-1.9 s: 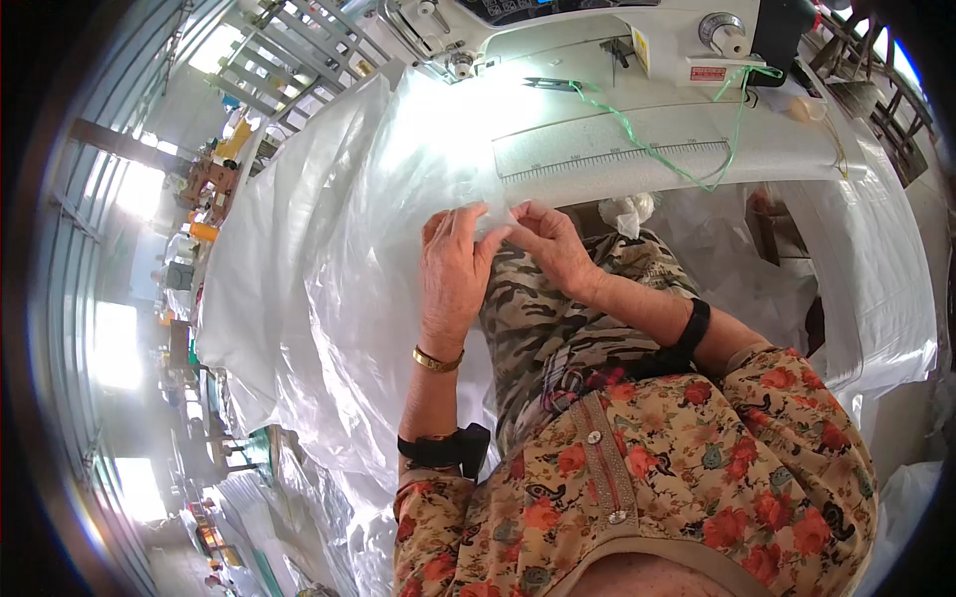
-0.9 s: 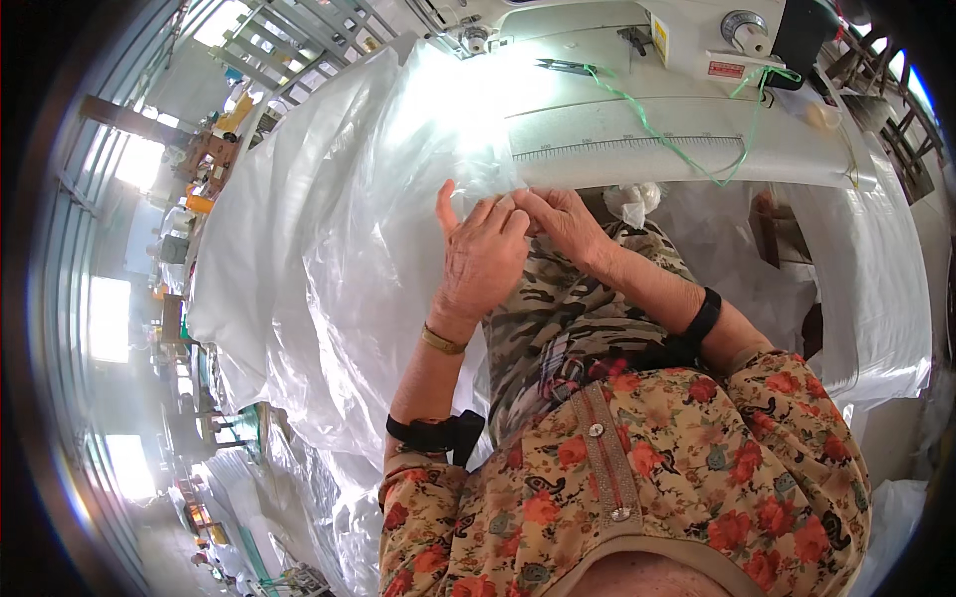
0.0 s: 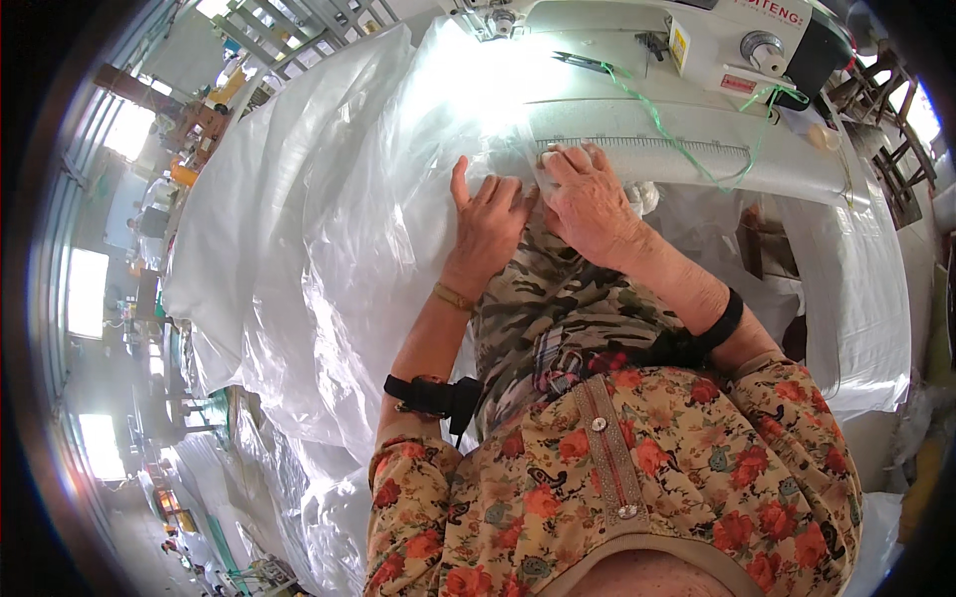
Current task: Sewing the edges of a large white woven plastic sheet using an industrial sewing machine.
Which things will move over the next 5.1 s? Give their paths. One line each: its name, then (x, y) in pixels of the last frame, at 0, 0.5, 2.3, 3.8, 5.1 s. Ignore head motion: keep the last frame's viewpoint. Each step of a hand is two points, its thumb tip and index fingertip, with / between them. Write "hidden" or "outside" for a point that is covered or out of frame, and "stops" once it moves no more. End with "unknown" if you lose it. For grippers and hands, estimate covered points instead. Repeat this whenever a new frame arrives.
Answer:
large white woven plastic sheet with clear liner: (347, 231) (352, 230) (329, 222) (332, 222) (328, 214)
left hand: (524, 200)/(529, 191) (526, 199)/(529, 195) (500, 107)/(492, 114) (494, 104)/(491, 106) (488, 104)/(482, 114)
right hand: (554, 215)/(550, 188) (554, 195)/(555, 184) (528, 121)/(526, 112) (535, 108)/(536, 109) (538, 110)/(538, 107)

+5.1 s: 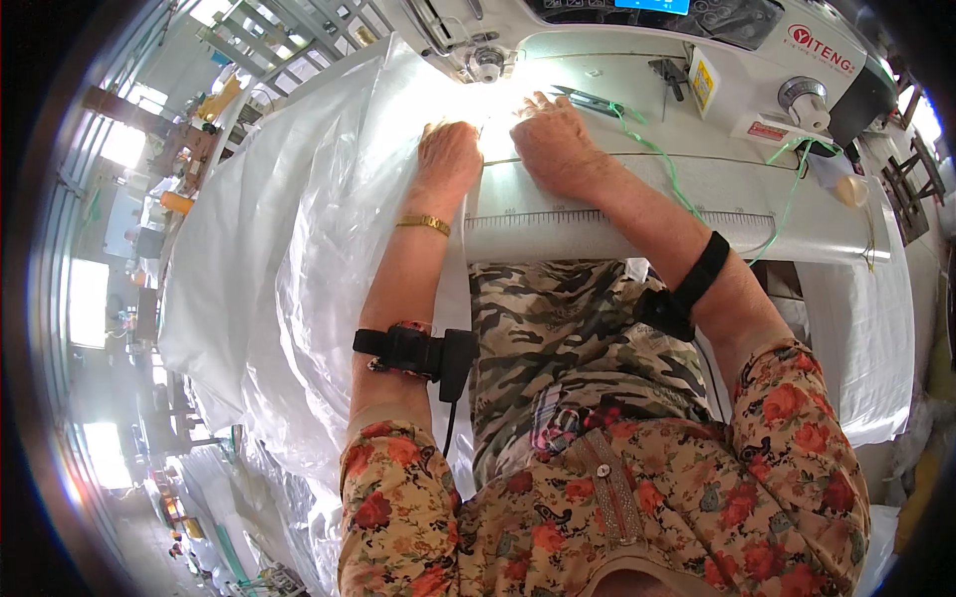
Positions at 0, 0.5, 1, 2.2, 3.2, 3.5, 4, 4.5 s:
large white woven plastic sheet with clear liner: (317, 261) (346, 268) (331, 274) (335, 305) (348, 327) stops
left hand: (474, 136)/(468, 146) (367, 154)/(368, 110) (346, 247)/(332, 241) (382, 287)/(377, 271) (349, 565)/(340, 556) (419, 387)/(398, 363) (511, 387)/(496, 368) (494, 383)/(494, 381)
right hand: (527, 143)/(527, 138) (560, 129)/(549, 110) (539, 145)/(539, 129) (505, 343)/(505, 347) (518, 350)/(511, 356) (523, 352)/(513, 351) (528, 356)/(515, 354) (509, 379)/(498, 375)

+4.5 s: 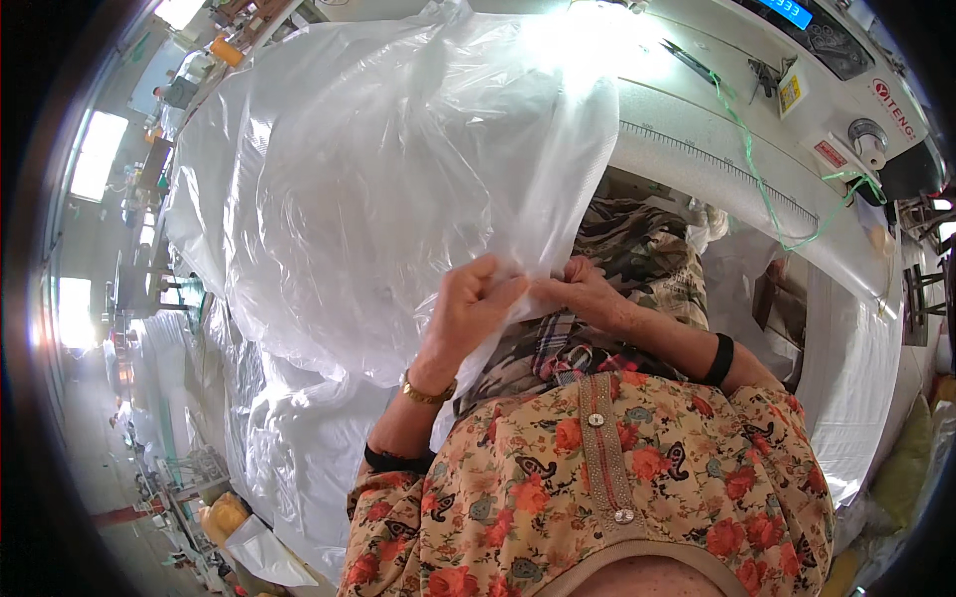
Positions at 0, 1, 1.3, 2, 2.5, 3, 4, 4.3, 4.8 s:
large white woven plastic sheet with clear liner: (388, 187) (398, 193) (399, 187) (389, 190) (374, 203) (370, 216) (386, 182) (389, 178) (400, 187)
left hand: (524, 283)/(523, 282) (450, 272)/(454, 281) (375, 218)/(379, 229) (531, 309)/(530, 301) (515, 296)/(506, 298) (506, 308)/(518, 274) (536, 296)/(550, 273) stops
right hand: (535, 289)/(520, 286) (535, 284)/(523, 272) (533, 279)/(528, 272) (535, 339)/(531, 320) (585, 246)/(575, 225) (604, 83)/(585, 74) (591, 83)/(603, 66) (629, 214)/(626, 166) (718, 459)/(716, 460)

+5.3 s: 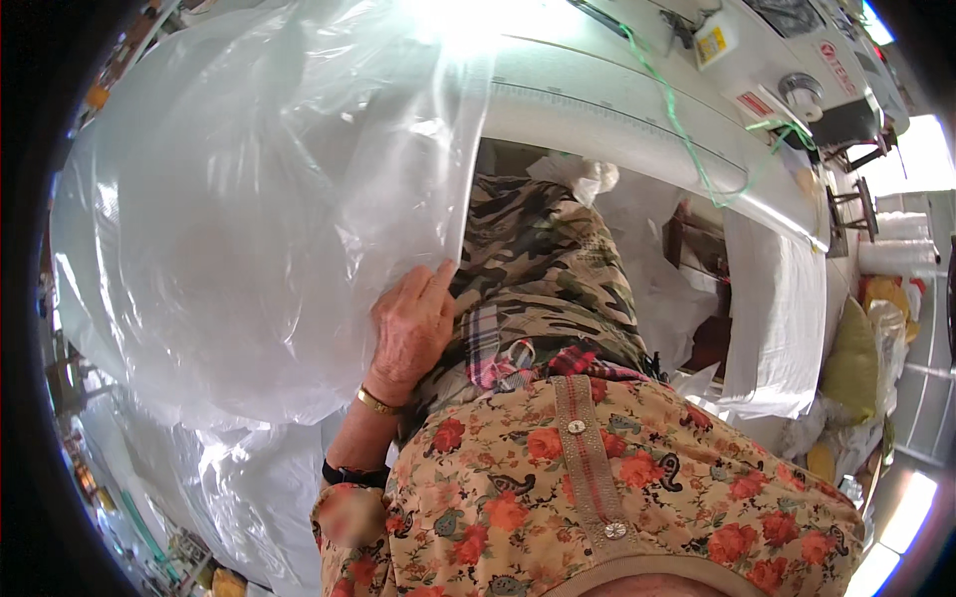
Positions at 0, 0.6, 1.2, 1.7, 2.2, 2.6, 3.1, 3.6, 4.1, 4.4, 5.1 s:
large white woven plastic sheet with clear liner: (269, 209) (284, 191) (327, 180) (327, 168) (325, 172) (324, 190) (329, 201) (327, 204) (326, 199) (310, 185) (267, 180)
left hand: (442, 292)/(455, 263) (433, 290)/(446, 259) (417, 284)/(436, 253) (411, 277)/(429, 250) (406, 279)/(423, 249) (408, 275)/(426, 244) (410, 274)/(430, 245) (409, 276)/(429, 246) (415, 277)/(434, 246) (422, 270)/(439, 239) (472, 308)/(488, 286)
right hand: (684, 430)/(678, 431) (692, 407)/(687, 412) (690, 434)/(684, 417) (698, 432)/(693, 432) (687, 450)/(674, 462) (699, 463)/(684, 477) (721, 474)/(701, 489) (703, 456)/(677, 453) (691, 481)/(672, 482) (684, 485)/(671, 485) (621, 205)/(634, 205)

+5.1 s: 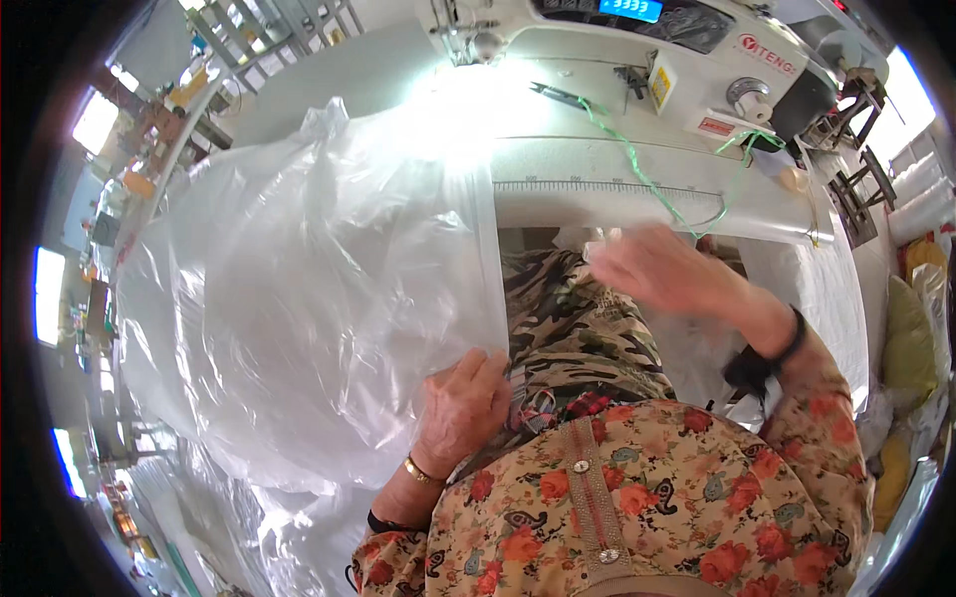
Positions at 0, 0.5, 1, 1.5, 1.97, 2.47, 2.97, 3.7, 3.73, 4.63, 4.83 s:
large white woven plastic sheet with clear liner: (321, 291) (307, 288) (298, 270) (285, 285) (289, 294) (302, 273) (308, 282) (349, 293) (351, 288) (367, 305) (366, 302)
left hand: (497, 377)/(506, 358) (489, 361)/(495, 347) (464, 258)/(458, 261) (481, 168)/(472, 149) (361, 235)/(330, 200) (342, 217)/(325, 184) (337, 218)/(322, 187) (403, 300)/(359, 269) (400, 314)/(362, 292) (324, 400)/(328, 415) (341, 409)/(342, 423)
right hand: (605, 270)/(620, 266) (472, 160)/(487, 147) (466, 176)/(475, 140) (492, 161)/(480, 144) (490, 194)/(476, 163) (403, 311)/(402, 308) (430, 306)/(427, 312) (491, 333)/(479, 304) (490, 346)/(478, 322) (480, 453)/(485, 458) (489, 421)/(492, 416)

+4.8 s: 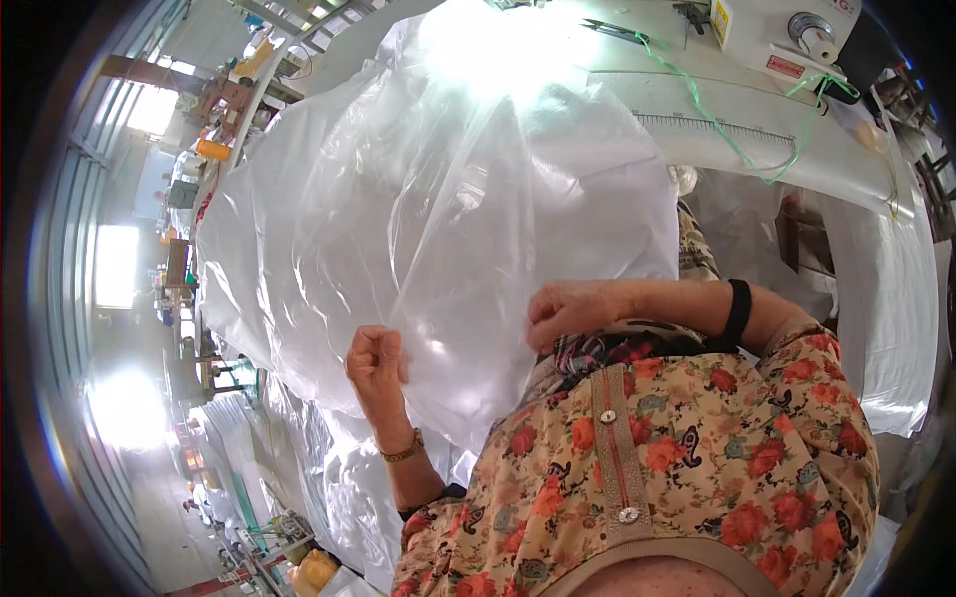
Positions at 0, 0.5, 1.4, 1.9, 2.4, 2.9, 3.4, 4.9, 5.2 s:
large white woven plastic sheet with clear liner: (426, 231) (423, 237) (424, 258) (408, 288) (414, 298) (414, 299) (403, 300) (375, 272) (379, 283)
left hand: (396, 328)/(396, 341) (514, 365)/(506, 357) (524, 294)/(536, 277) (561, 299)/(574, 298) (518, 295)/(524, 303) (420, 266)/(429, 272) (538, 302)/(548, 294) (516, 321)/(516, 305) (509, 335)/(507, 300)
right hand: (536, 353)/(542, 350) (504, 325)/(512, 334) (663, 238)/(667, 223) (573, 308)/(562, 291) (561, 304)/(553, 312) (576, 300)/(574, 303) (558, 361)/(580, 350) (546, 150)/(531, 131) (534, 114)/(513, 97)

